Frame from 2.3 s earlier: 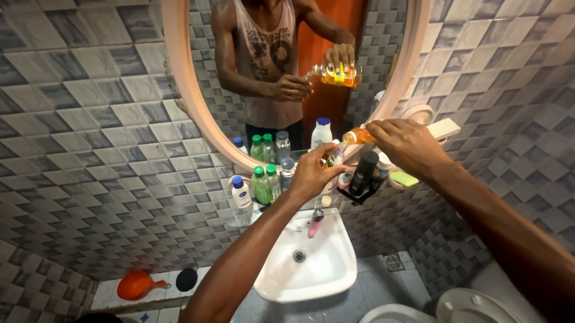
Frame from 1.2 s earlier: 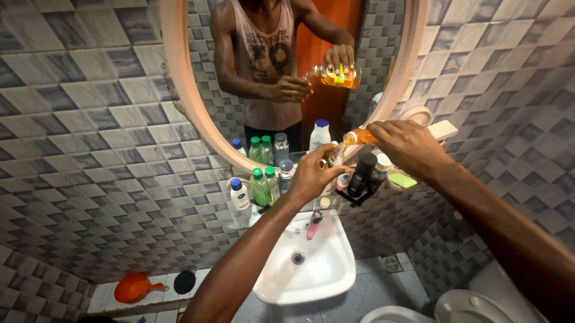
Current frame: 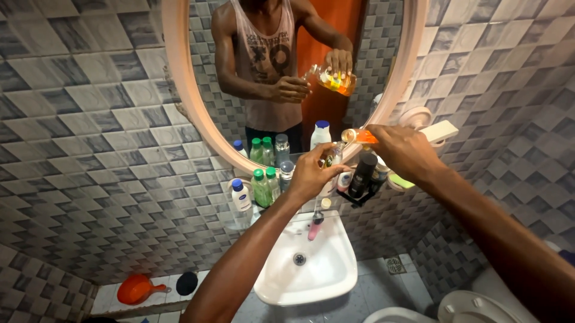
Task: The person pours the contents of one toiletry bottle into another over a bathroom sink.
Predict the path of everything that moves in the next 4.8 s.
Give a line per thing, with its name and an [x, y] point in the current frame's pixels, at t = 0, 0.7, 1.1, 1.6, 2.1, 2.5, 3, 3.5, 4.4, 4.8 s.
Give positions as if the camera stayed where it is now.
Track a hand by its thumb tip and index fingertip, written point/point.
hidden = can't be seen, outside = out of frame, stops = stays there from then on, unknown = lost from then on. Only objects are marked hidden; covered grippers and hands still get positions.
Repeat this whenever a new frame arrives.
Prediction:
large clear bottle of amber liquid with yellow-green label: [365, 136] [365, 138] [360, 139] [359, 140] [352, 136] [351, 137] [352, 136] [353, 135] stops
right hand: [371, 146]/[371, 131] [372, 148]/[369, 132] [366, 150]/[364, 132] [369, 152]/[363, 133] [362, 146]/[356, 129] [362, 146]/[357, 129] [364, 144]/[357, 126] [365, 144]/[359, 126] [373, 142]/[362, 126] [376, 144]/[364, 127]

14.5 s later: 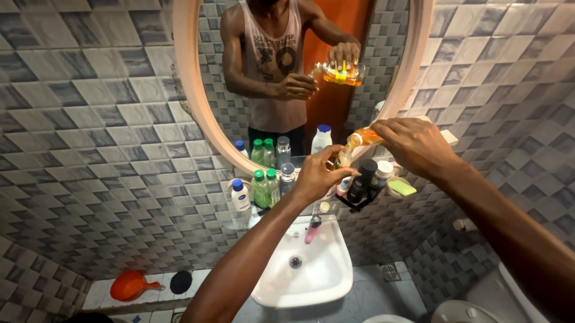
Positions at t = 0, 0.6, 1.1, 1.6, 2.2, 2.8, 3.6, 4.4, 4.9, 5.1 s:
large clear bottle of amber liquid with yellow-green label: [367, 136] [367, 137] [366, 138] [367, 139] [369, 138] [369, 140] [370, 144] [325, 165] stops
small clear bottle with orange label: [343, 158] [343, 158] [342, 160] [343, 160] [345, 159] [346, 160] [345, 162] [302, 167] [295, 168] [297, 169]
left hand: [358, 175]/[344, 147] [356, 175]/[342, 148] [356, 177]/[343, 150] [357, 177]/[344, 150] [358, 176]/[345, 150] [359, 178]/[345, 150] [358, 179]/[346, 151] [296, 155]/[307, 148] [282, 157]/[303, 152] [284, 156]/[305, 152]
right hand: [384, 142]/[375, 126] [384, 143]/[375, 127] [386, 145]/[374, 129] [385, 145]/[375, 129] [387, 145]/[378, 129] [387, 145]/[378, 129] [382, 151]/[377, 136] [328, 162]/[333, 150] stops

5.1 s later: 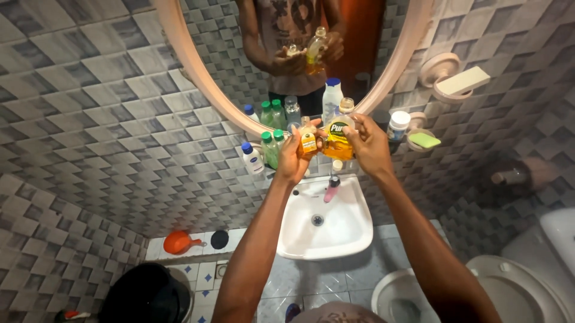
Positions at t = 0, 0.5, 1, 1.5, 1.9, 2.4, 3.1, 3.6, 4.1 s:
large clear bottle of amber liquid with yellow-green label: [340, 135] [342, 136] [352, 137] [352, 142] [347, 145] [345, 140] [341, 115] [346, 107] [349, 106]
small clear bottle with orange label: [308, 140] [311, 142] [317, 140] [323, 145] [318, 146] [315, 140] [318, 135] stops
left hand: [292, 128]/[317, 120] [296, 130]/[321, 124] [311, 139]/[322, 124] [330, 156]/[326, 134] [329, 162]/[322, 138] [322, 151]/[318, 132] [323, 136]/[322, 119] stops
right hand: [346, 129]/[348, 117] [349, 129]/[350, 115] [358, 133]/[360, 118] [357, 137]/[360, 121] [352, 142]/[355, 127] [350, 139]/[354, 123] [348, 113]/[355, 97] [353, 104]/[357, 88] [359, 100]/[360, 85]

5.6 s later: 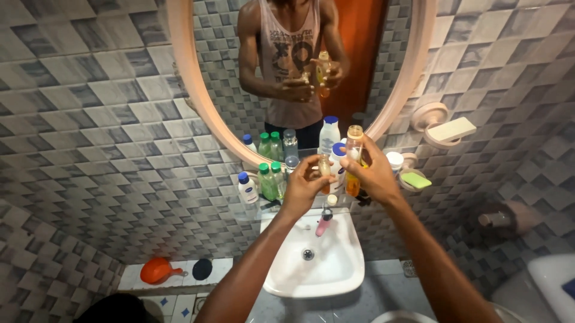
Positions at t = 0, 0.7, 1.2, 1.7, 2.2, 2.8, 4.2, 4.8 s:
large clear bottle of amber liquid with yellow-green label: [354, 161] [351, 167] [341, 162] [341, 150] [343, 149] [346, 150] stops
small clear bottle with orange label: [324, 172] [308, 165] [299, 161] [305, 157] [311, 158] [313, 160] stops
left hand: [332, 178]/[326, 158] [323, 168]/[312, 152] [308, 161]/[300, 151] [310, 162]/[310, 150] [313, 165]/[317, 151] [320, 167]/[320, 154] [322, 168]/[324, 151] [321, 166]/[324, 151]
right hand: [342, 163]/[349, 138] [337, 182]/[344, 140] [327, 178]/[337, 131] [330, 171]/[337, 128] [333, 175]/[333, 128] [338, 175]/[335, 130] [344, 173]/[335, 127] [346, 169]/[333, 124]

